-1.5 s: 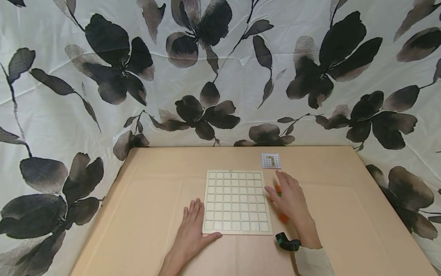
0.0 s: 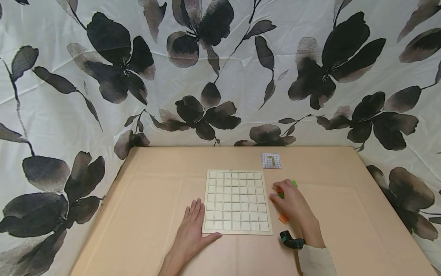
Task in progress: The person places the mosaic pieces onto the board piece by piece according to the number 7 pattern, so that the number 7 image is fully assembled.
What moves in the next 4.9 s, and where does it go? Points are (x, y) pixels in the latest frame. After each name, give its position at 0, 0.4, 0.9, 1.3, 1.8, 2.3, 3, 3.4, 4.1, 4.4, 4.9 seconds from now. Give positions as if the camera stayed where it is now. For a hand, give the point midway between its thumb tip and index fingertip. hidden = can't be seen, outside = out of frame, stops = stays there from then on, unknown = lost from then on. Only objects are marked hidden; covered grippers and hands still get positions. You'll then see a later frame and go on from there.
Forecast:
orange square mosaic tile: (272, 199) (272, 199) (272, 199) (272, 199) (272, 199) (273, 197) (271, 199) (269, 194) (265, 192) (263, 191) (261, 190)
right hand: (272, 191) (271, 195) (271, 198) (272, 199) (272, 200) (271, 201) (270, 202) (269, 195) (265, 192) stops

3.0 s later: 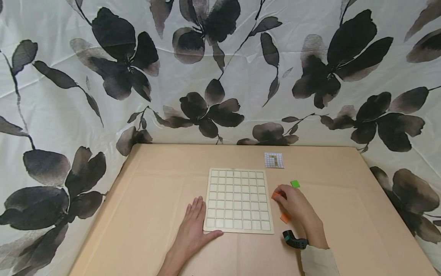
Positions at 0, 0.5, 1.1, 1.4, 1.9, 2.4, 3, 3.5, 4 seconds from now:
orange square mosaic tile: (275, 195) (272, 191) (268, 189) (267, 188) (265, 187) (258, 188) (249, 189) (242, 189) (238, 187)
right hand: (273, 198) (272, 192) (268, 189) (267, 189) (265, 189) (258, 189) (249, 188) (243, 189) (239, 187)

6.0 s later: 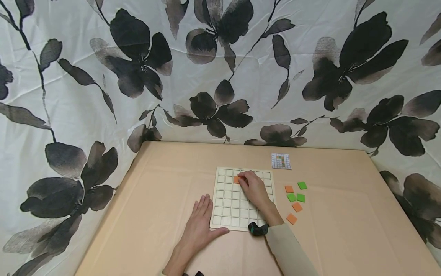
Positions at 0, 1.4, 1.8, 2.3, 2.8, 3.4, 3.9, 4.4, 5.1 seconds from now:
right hand: (237, 179) (237, 178) (238, 177) (241, 178) (242, 179) (244, 183) (246, 182) (254, 178) (263, 172)

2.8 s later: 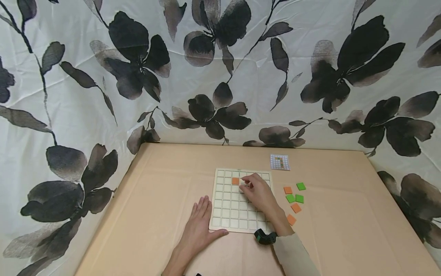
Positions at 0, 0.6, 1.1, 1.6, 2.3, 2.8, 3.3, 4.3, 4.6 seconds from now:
right hand: (240, 184) (241, 188) (243, 187) (251, 183) (261, 177) (265, 178) (271, 177) (281, 174) (285, 174)

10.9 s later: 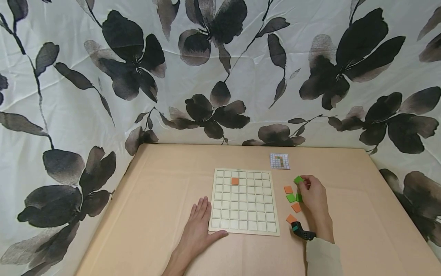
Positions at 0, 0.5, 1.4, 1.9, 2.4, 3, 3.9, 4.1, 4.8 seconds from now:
green square mosaic tile: (298, 180) (295, 180) (287, 178) (283, 178) (280, 177) (275, 182) (271, 181) (270, 180) (265, 181)
right hand: (301, 181) (298, 180) (289, 178) (285, 178) (282, 179) (277, 182) (273, 181) (271, 182) (266, 183)

